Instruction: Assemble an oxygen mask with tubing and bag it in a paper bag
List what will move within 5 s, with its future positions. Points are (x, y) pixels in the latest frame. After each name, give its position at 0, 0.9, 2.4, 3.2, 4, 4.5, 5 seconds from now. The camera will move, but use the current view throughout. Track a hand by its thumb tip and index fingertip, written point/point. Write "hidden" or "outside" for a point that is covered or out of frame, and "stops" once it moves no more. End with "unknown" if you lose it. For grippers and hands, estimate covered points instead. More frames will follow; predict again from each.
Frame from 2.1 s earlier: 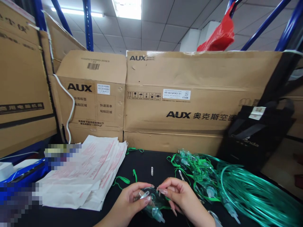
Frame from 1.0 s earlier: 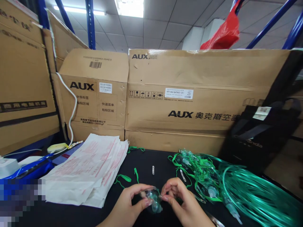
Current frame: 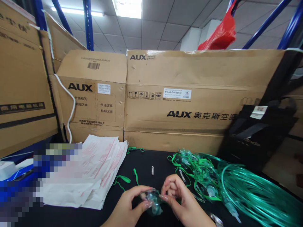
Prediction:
clear green oxygen mask with strap: (154, 202) (154, 202) (156, 208) (150, 189) (147, 184) (146, 182) (146, 185)
left hand: (150, 202)/(153, 191) (150, 202)/(153, 191) (154, 211)/(152, 190) (147, 189)/(144, 175) (141, 182)/(141, 172) (143, 184)/(138, 171) (143, 185)/(138, 172)
right hand: (162, 191)/(164, 188) (163, 195)/(162, 190) (159, 194)/(163, 198) (183, 194)/(180, 173) (184, 169)/(178, 160) (181, 165)/(170, 162) (180, 165)/(169, 164)

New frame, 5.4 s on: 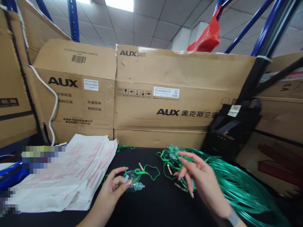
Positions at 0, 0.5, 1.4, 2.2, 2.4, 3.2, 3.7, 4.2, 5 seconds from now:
clear green oxygen mask with strap: (131, 180) (133, 185) (133, 185) (133, 184) (133, 185) (133, 185) (133, 186) (134, 185) (119, 161)
coil of green tubing: hidden hidden hidden (236, 189) (241, 191) (255, 175) (245, 194) (234, 178) (200, 130)
left hand: (130, 179)/(128, 169) (132, 182)/(129, 171) (132, 183)/(131, 173) (132, 183)/(131, 173) (133, 184)/(132, 173) (132, 183)/(131, 173) (132, 184)/(131, 173) (132, 184)/(132, 174) outside/(156, 205)
right hand: (182, 158)/(176, 154) (226, 190)/(227, 185) (225, 195)/(227, 197) (231, 190)/(231, 191) (241, 170)/(241, 171) (275, 148)/(273, 151) (247, 216)/(249, 210) unknown

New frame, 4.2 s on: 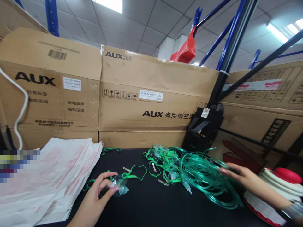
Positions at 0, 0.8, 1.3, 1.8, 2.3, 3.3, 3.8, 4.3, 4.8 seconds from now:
clear green oxygen mask with strap: (118, 185) (103, 164) (103, 164) (103, 164) (103, 164) (103, 164) (113, 154) (131, 165) (127, 165)
coil of green tubing: (202, 167) (173, 129) (131, 189) (127, 191) (125, 203) (131, 205) (127, 202) (130, 203) (131, 205)
left hand: (117, 184)/(117, 175) (128, 222)/(140, 200) (113, 172)/(116, 175) (111, 169)/(119, 177) (113, 173)/(124, 180) (125, 194)/(119, 209) (123, 191)/(114, 201) (118, 182)/(121, 196) (118, 182)/(120, 192)

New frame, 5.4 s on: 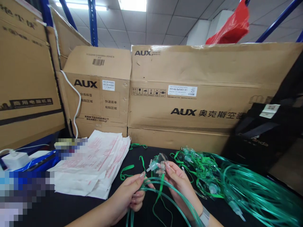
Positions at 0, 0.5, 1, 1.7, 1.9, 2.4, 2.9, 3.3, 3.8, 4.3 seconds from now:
clear green oxygen mask with strap: (159, 164) (158, 172) (160, 173) (160, 174) (159, 175) (159, 177) (160, 180) (160, 177) (159, 174) (154, 188)
coil of green tubing: (162, 207) (160, 212) (159, 211) (158, 210) (158, 210) (157, 209) (156, 209) (158, 208) (157, 207) (146, 206)
left hand: (146, 173)/(150, 186) (149, 181)/(148, 190) (148, 180)/(149, 191) (147, 176)/(146, 187) (148, 178)/(148, 190) (147, 178)/(145, 189) (148, 181)/(144, 193) (149, 179)/(145, 189) (148, 177)/(145, 186) (150, 178)/(146, 176)
right hand: (166, 166)/(163, 163) (165, 169)/(162, 170) (158, 176)/(158, 175) (157, 174)/(161, 180) (157, 174)/(163, 181) (155, 176)/(160, 184) (155, 179)/(159, 186) (156, 176)/(161, 184) (165, 162)/(164, 158) (153, 212)/(150, 190)

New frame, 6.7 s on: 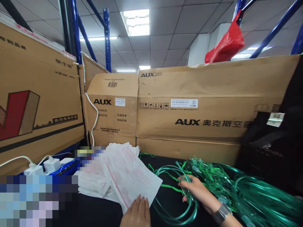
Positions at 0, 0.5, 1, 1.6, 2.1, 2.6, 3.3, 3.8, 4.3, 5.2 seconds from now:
clear green oxygen mask with strap: (186, 187) (195, 180) (214, 177) (189, 175) (180, 182) (178, 183) (179, 192) (174, 182) (171, 185) (169, 182)
coil of green tubing: (174, 194) (182, 189) (195, 175) (175, 180) (169, 184) (167, 187) (170, 193) (169, 200) (167, 204) (167, 204)
white paper bag with red print: (133, 177) (136, 170) (145, 165) (130, 168) (123, 166) (119, 165) (127, 165) (132, 170) (132, 169) (135, 169)
left hand: (140, 209)/(148, 199) (139, 193)/(145, 198) (158, 186)/(153, 189) (151, 177)/(153, 184) (151, 176)/(154, 169) (151, 175)/(147, 160) (151, 176)/(152, 166) (154, 186)/(157, 179) (151, 180)/(149, 167) (153, 185)/(157, 171)
right hand: (178, 182)/(179, 179) (186, 175)/(186, 172) (202, 163)/(200, 158) (182, 172)/(184, 168) (175, 184)/(182, 162) (170, 183)/(172, 166) (172, 176)/(173, 166) (173, 183)/(175, 167) (171, 187)/(168, 175) (172, 179)/(170, 176)

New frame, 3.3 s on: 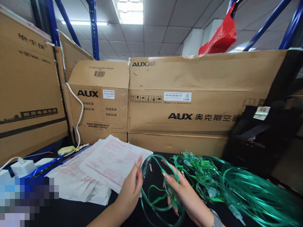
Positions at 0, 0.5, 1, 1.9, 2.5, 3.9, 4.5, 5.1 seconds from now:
clear green oxygen mask with strap: (171, 188) (166, 178) (163, 181) (161, 179) (154, 179) (148, 169) (145, 170) (141, 172)
coil of green tubing: (162, 190) (160, 197) (158, 201) (159, 202) (153, 204) (152, 194) (149, 197) (147, 196)
white paper bag with red print: (116, 163) (123, 167) (122, 166) (126, 166) (126, 162) (125, 160) (128, 158) (130, 157)
left hand: (142, 173)/(144, 162) (145, 183)/(149, 176) (142, 177)/(140, 163) (144, 182)/(148, 167) (142, 179)/(147, 162) (137, 173)/(142, 157) (135, 172)/(137, 158) (131, 169)/(132, 157)
right hand: (164, 173)/(165, 162) (165, 179)/(167, 162) (162, 183)/(160, 171) (164, 176)/(162, 173) (158, 192)/(155, 168) (156, 187)/(153, 184) (160, 194)/(150, 177) (160, 198)/(149, 183)

